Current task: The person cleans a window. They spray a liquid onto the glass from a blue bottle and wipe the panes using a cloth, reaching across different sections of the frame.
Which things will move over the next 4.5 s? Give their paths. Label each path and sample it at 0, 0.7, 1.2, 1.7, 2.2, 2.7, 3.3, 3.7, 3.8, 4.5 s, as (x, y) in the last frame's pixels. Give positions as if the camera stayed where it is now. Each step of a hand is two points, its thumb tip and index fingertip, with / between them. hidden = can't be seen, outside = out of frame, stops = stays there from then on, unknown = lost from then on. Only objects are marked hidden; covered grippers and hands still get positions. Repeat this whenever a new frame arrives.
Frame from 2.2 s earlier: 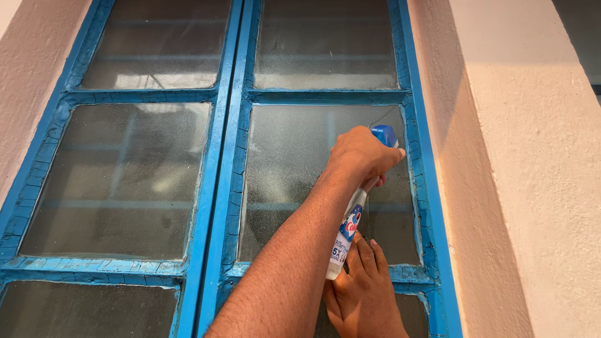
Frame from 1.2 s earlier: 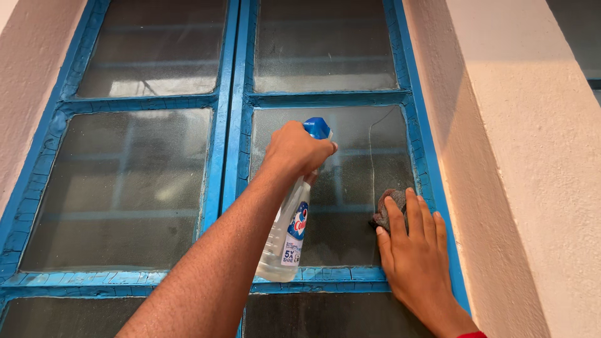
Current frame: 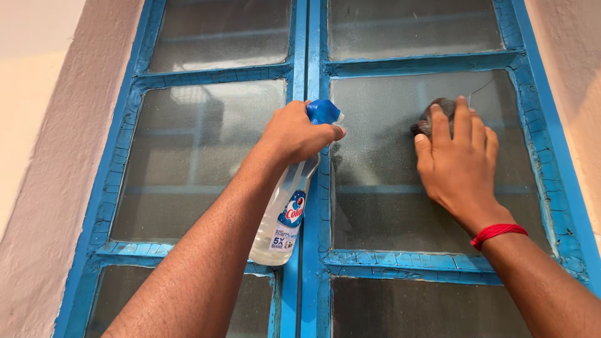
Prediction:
clear spray bottle with blue nozzle: (290, 191) (303, 196) (307, 200) (304, 199) (300, 208) (343, 189) (371, 195) (313, 190) (313, 190) (294, 187)
grey-brown cloth: (435, 120) (357, 237) (452, 236) (525, 262) (462, 126) (426, 154) (430, 144) (430, 123) (392, 145) (341, 186)
left hand: (339, 136)/(315, 126) (353, 137)/(313, 118) (357, 141)/(315, 122) (353, 141)/(316, 121) (350, 149)/(306, 113) (375, 112)/(349, 125) (408, 144)/(394, 161) (344, 136)/(323, 132) (341, 135)/(318, 129) (321, 136)/(315, 142)
right hand: (420, 137)/(437, 105) (349, 271)/(332, 231) (444, 261)/(449, 225) (520, 264)/(521, 246) (446, 144)/(461, 105) (416, 174)/(418, 136) (417, 166)/(429, 131) (410, 151)/(419, 116) (382, 168)/(388, 132) (329, 213)/(330, 171)

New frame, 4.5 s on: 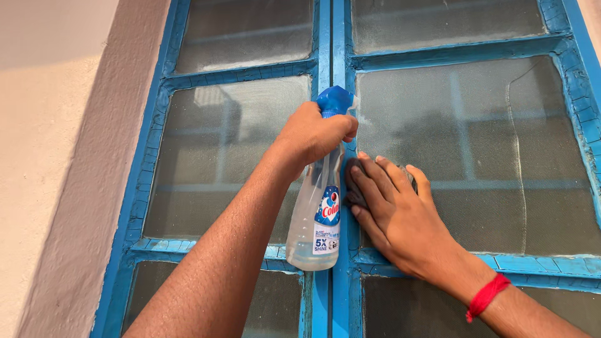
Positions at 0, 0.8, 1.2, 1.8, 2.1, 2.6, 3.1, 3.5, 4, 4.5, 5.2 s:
clear spray bottle with blue nozzle: (321, 186) (318, 190) (320, 195) (310, 199) (311, 201) (310, 200) (312, 203) (312, 205) (333, 204) (354, 211) (348, 212)
grey-brown cloth: (371, 184) (389, 230) (533, 150) (468, 96) (474, 63) (368, 134) (378, 85) (531, 61) (417, 159) (479, 108) (452, 124)
left hand: (349, 133)/(342, 139) (347, 138)/(338, 143) (352, 145)/(338, 146) (349, 145)/(324, 133) (349, 146)/(326, 135) (345, 144)/(337, 148) (345, 146)/(328, 134) (351, 147)/(329, 140) (361, 145)/(324, 126) (380, 162)/(352, 151) (382, 161)/(353, 148)
right hand: (359, 212)/(359, 169) (387, 266)/(379, 217) (518, 174)/(542, 132) (456, 113)/(475, 78) (456, 76)/(487, 47) (367, 155)/(361, 123) (358, 101)/(358, 73) (519, 76)/(532, 43) (419, 187)/(416, 145) (464, 125)/(484, 90) (431, 142)/(459, 107)

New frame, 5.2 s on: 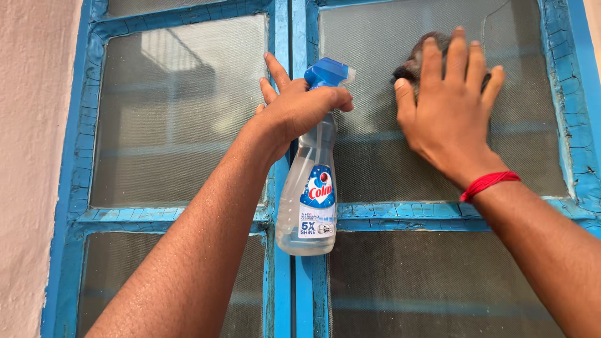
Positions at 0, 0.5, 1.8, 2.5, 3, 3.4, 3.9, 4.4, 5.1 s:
clear spray bottle with blue nozzle: (314, 167) (306, 177) (300, 180) (296, 178) (298, 182) (300, 182) (300, 183) (299, 184) (295, 184)
grey-brown cloth: (423, 64) (456, 87) (402, 88) (363, 161) (438, 142) (340, 152) (410, 73) (386, 135) (372, 155)
left hand: (346, 108)/(319, 97) (336, 121)/(315, 107) (332, 121)/(304, 92) (325, 117)/(266, 64) (328, 124)/(316, 106) (329, 125)/(314, 100) (333, 122)/(320, 110) (332, 124)/(312, 115) (330, 124)/(302, 110)
right hand: (399, 85)/(431, 43) (436, 114)/(460, 64) (384, 121)/(387, 72) (369, 190)/(356, 143) (439, 178)/(432, 129) (344, 182)/(337, 136) (393, 99)/(409, 53) (385, 174)/(379, 123) (364, 186)/(354, 137)

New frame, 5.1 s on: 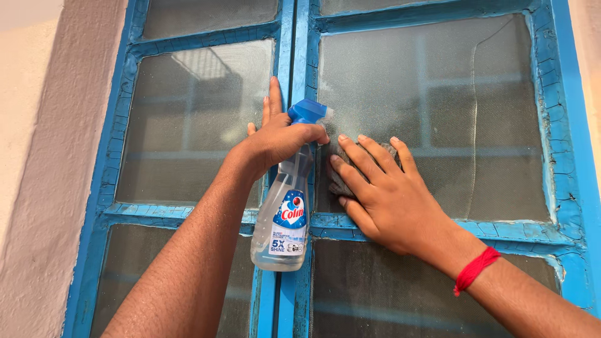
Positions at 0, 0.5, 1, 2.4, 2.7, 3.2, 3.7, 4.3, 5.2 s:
clear spray bottle with blue nozzle: (289, 192) (296, 197) (296, 196) (296, 197) (296, 196) (294, 199) (290, 205) (292, 200) (285, 200)
grey-brown cloth: (355, 170) (383, 117) (410, 151) (414, 150) (414, 149) (417, 115) (414, 158) (412, 156) (397, 157)
left hand: (321, 140)/(302, 125) (321, 144)/(310, 126) (320, 142)/(314, 133) (321, 145)/(314, 143) (321, 145)/(313, 142) (321, 148)/(315, 138) (322, 148)/(312, 137) (320, 146)/(312, 141) (320, 143)/(308, 143)
right hand: (346, 198)/(339, 153) (370, 144)/(381, 101) (402, 182)/(404, 138) (404, 181)/(407, 139) (404, 181)/(409, 140) (397, 142)/(418, 101) (407, 189)/(408, 145) (407, 190)/(407, 144) (401, 191)/(388, 146)

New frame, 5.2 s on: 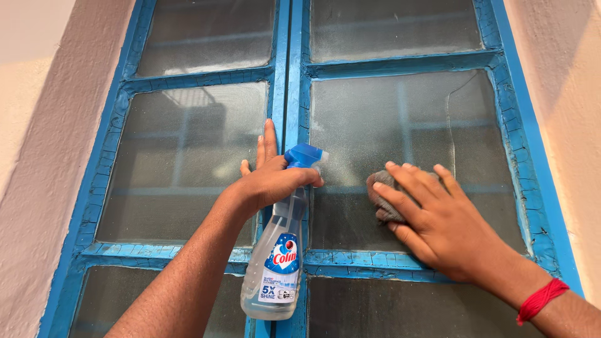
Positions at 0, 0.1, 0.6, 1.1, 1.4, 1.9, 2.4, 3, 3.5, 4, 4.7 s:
clear spray bottle with blue nozzle: (281, 238) (281, 239) (282, 239) (284, 242) (286, 242) (285, 242) (285, 239) (290, 226) (293, 225) (293, 226) (286, 228)
grey-brown cloth: (391, 195) (435, 155) (391, 142) (398, 146) (397, 145) (405, 140) (341, 146) (441, 144) (322, 205) (377, 200) (452, 189)
left hand: (316, 181)/(302, 179) (316, 184)/(305, 178) (316, 181)/(303, 182) (316, 186)/(304, 173) (317, 186)/(308, 177) (317, 187)/(312, 144) (317, 185)/(301, 128) (321, 168)/(309, 124) (317, 167)/(302, 120) (318, 168)/(305, 124) (314, 172)/(303, 128)
right hand: (396, 228)/(382, 185) (430, 183)/(427, 140) (386, 166)/(387, 128) (392, 169)/(395, 131) (389, 171)/(393, 133) (401, 165)/(406, 127) (339, 173)/(336, 134) (431, 164)/(446, 124) (318, 235)/(313, 192) (364, 234)/(371, 190) (444, 222)/(452, 176)

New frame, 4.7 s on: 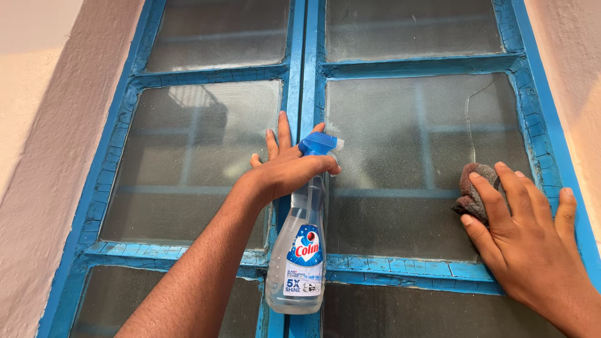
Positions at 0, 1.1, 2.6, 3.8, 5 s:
grey-brown cloth: (479, 192) (387, 174) (362, 150) (367, 190) (493, 183)
right hand: (470, 226)/(479, 179) (388, 205)/(380, 162) (353, 175)/(353, 139) (363, 222)/(352, 183) (485, 216)/(496, 174)

